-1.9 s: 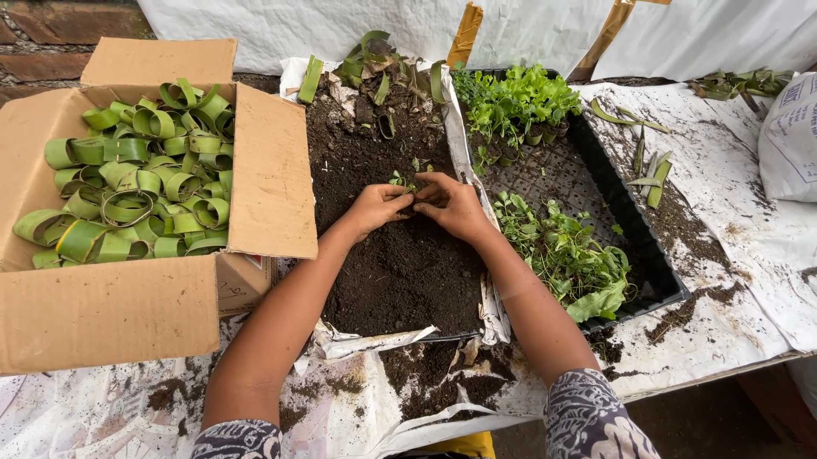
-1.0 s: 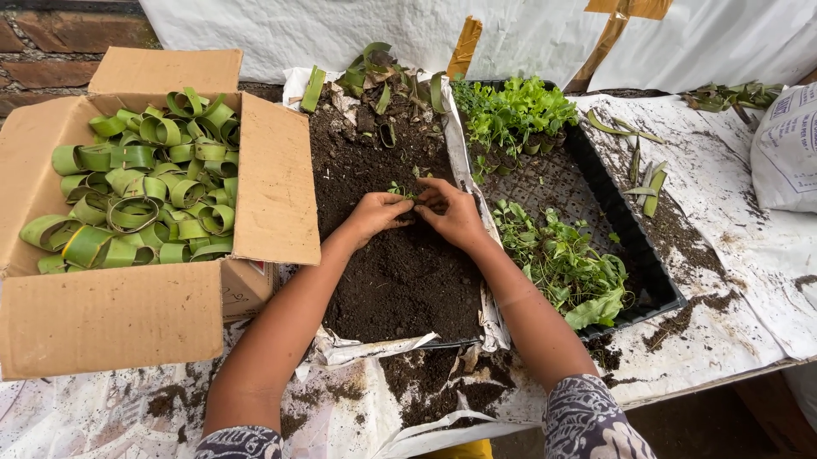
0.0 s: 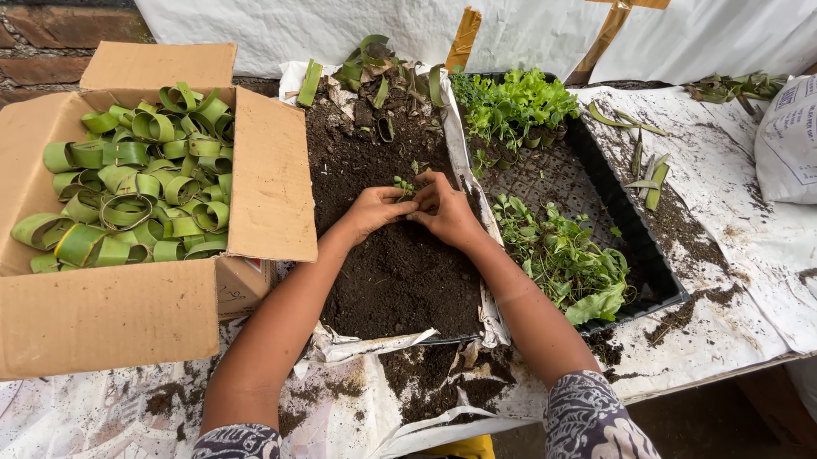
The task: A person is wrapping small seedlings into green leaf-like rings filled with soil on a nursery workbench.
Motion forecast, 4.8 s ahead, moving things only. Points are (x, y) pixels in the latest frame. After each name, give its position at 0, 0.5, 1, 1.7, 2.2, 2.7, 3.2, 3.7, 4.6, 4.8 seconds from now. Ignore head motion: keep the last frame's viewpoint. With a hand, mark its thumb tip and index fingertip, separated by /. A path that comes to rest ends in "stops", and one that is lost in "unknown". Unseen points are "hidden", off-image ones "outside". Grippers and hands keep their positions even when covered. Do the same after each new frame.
green leaf ring with seedling: (407, 195) (387, 192) (393, 197) (384, 192) (400, 207) (403, 206) (398, 206) (395, 198) (398, 185) (397, 189)
left hand: (416, 204)/(404, 193) (400, 188)/(383, 180) (404, 194)/(393, 189) (394, 171)/(385, 175) (410, 187)/(406, 192) (410, 194)/(413, 199) (416, 209)/(401, 205) (412, 191)/(412, 198) (403, 192)/(395, 179) (400, 197)/(396, 179)
right hand: (410, 213)/(418, 176) (387, 276)/(374, 251) (396, 207)/(391, 193) (380, 283)/(367, 246) (371, 242)/(398, 262) (428, 192)/(424, 209) (447, 178)/(433, 176) (401, 189)/(408, 163) (374, 249)/(382, 251) (368, 254)/(383, 264)

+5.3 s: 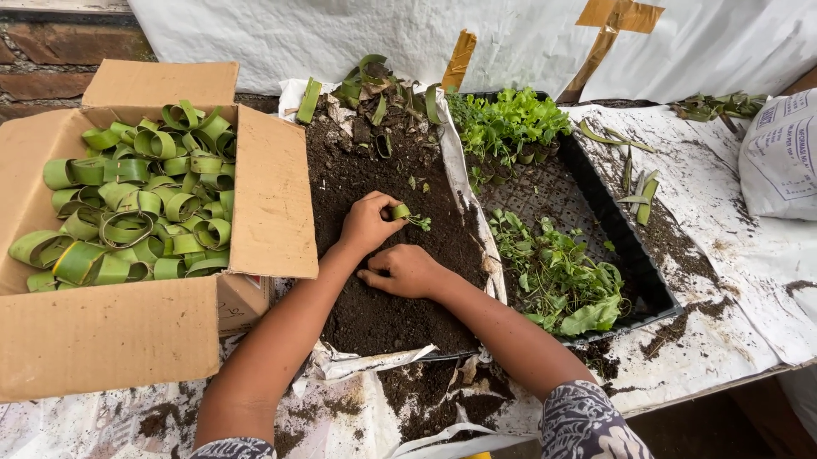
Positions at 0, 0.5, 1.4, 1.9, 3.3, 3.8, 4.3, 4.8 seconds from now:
green leaf ring with seedling: (400, 212) (410, 228) (413, 221) (386, 194) (430, 201) (543, 174) (526, 175) (528, 158)
left hand: (401, 220)/(399, 205) (407, 235)/(413, 220) (413, 229)/(411, 207) (389, 199)/(384, 185) (404, 196)/(404, 196) (405, 211)/(407, 209) stops
right hand: (362, 269)/(383, 282) (430, 191)/(423, 221) (437, 191)/(425, 189) (389, 249)/(391, 225) (418, 216)/(422, 179) (530, 181)/(546, 166) (526, 185)/(527, 167) (536, 165)/(535, 149)

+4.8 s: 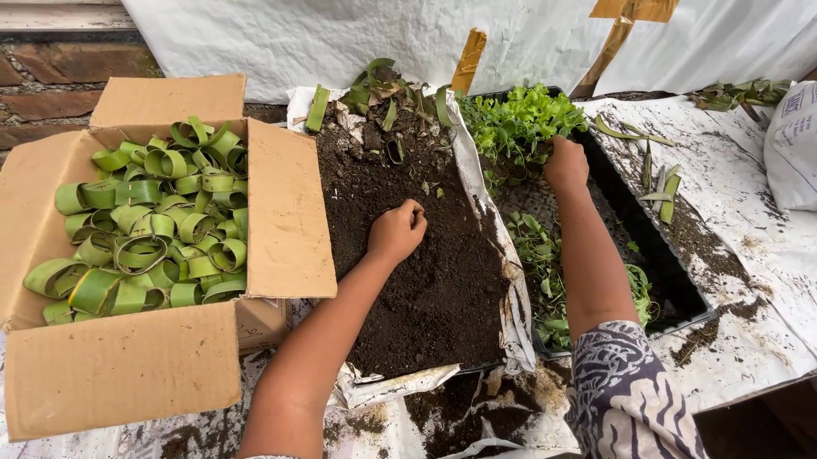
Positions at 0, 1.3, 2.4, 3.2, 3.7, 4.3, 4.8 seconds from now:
green leaf ring: hidden (212, 224) (414, 185) (397, 210) stops
left hand: (418, 215)/(420, 215) (425, 218)/(423, 224) (411, 214)/(395, 184) (393, 215)/(386, 203) (398, 210)/(372, 191) (410, 218)/(395, 211) (398, 223)/(392, 201)
right hand: (551, 162)/(549, 146) (206, 234)/(194, 236) (418, 183)/(414, 178) (408, 210)/(397, 201) (400, 253)/(402, 237) (404, 253)/(409, 234) (404, 219)/(408, 212)

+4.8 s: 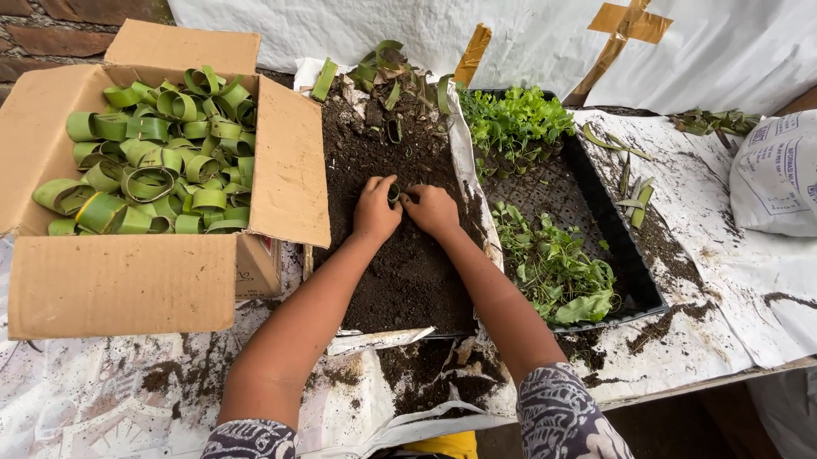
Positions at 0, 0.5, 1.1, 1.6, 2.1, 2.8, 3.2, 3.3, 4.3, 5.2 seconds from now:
green leaf ring: (393, 193) (387, 189) (379, 176) (372, 176) (406, 210) (405, 202) (401, 199) (400, 198) (381, 193) (397, 200)
left hand: (397, 201)/(393, 181) (396, 195)/(383, 179) (391, 178)/(375, 166) (386, 176)/(367, 164) (409, 218)/(408, 199) (406, 215)/(395, 168) (403, 211)/(395, 171) (398, 208)/(394, 170) (385, 186)/(380, 172) (397, 206)/(404, 189)
right hand: (404, 198)/(407, 193) (407, 195)/(407, 189) (394, 202)/(388, 190) (372, 222)/(383, 221) (438, 165)/(437, 175) (442, 158)/(432, 172) (418, 172)/(414, 172) (412, 192)/(406, 172) (413, 199)/(407, 186) (502, 212)/(494, 203)

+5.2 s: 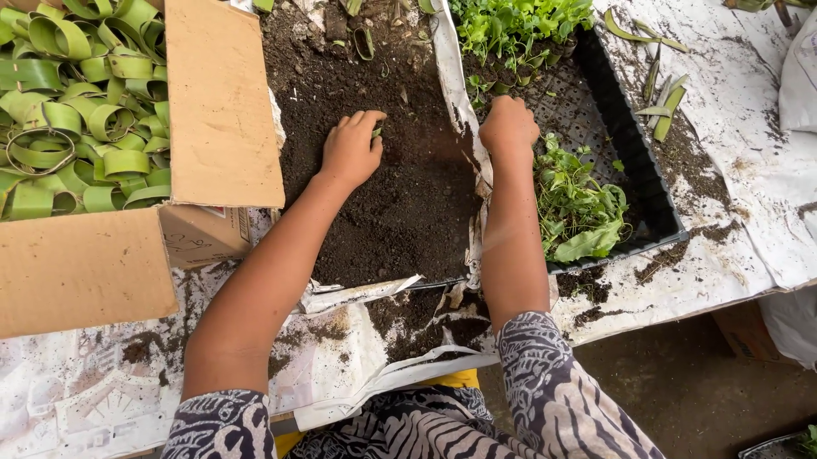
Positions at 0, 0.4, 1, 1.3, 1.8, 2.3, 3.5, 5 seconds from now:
small green seedling: hidden (503, 80) (405, 94) (388, 80) (394, 90) (361, 100) (343, 103) (350, 105)
left hand: (378, 138)/(385, 116) (380, 140)/(385, 117) (412, 136)/(410, 132) (386, 113)/(391, 113) (366, 102)/(373, 104) (377, 95)/(388, 99) (362, 106)/(361, 106) (369, 117)/(365, 112)
right hand: (502, 134)/(493, 123) (509, 87)/(503, 73) (399, 97)/(402, 73) (402, 95)/(402, 73) (427, 82)/(425, 79) (381, 109)/(379, 102) (380, 153)/(387, 127) (398, 124)/(398, 113)

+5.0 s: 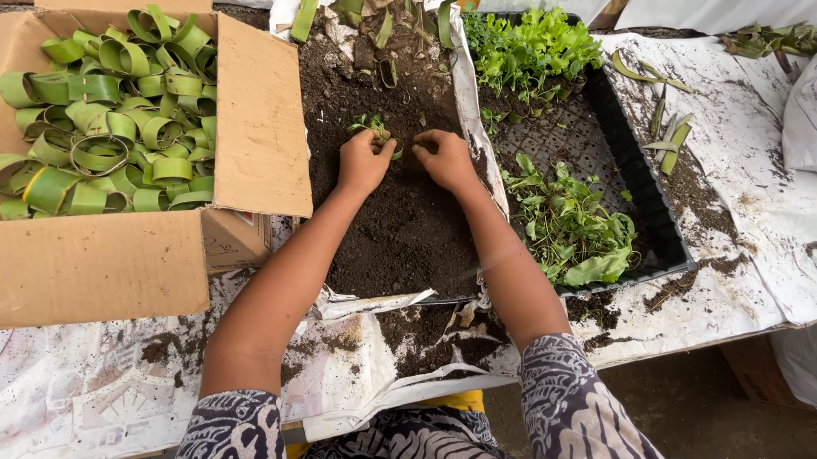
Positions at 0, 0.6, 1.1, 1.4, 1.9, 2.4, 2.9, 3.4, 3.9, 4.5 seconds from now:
green leaf ring: (394, 150) (382, 145) stops
right hand: (416, 147)/(415, 137) (405, 175)/(407, 154) (409, 138)/(407, 121) (409, 139)/(406, 129) (413, 141)/(410, 129) (411, 142)/(409, 122) (403, 148)/(398, 125) (415, 162)/(395, 121) (411, 171)/(410, 139) (398, 174)/(403, 131)

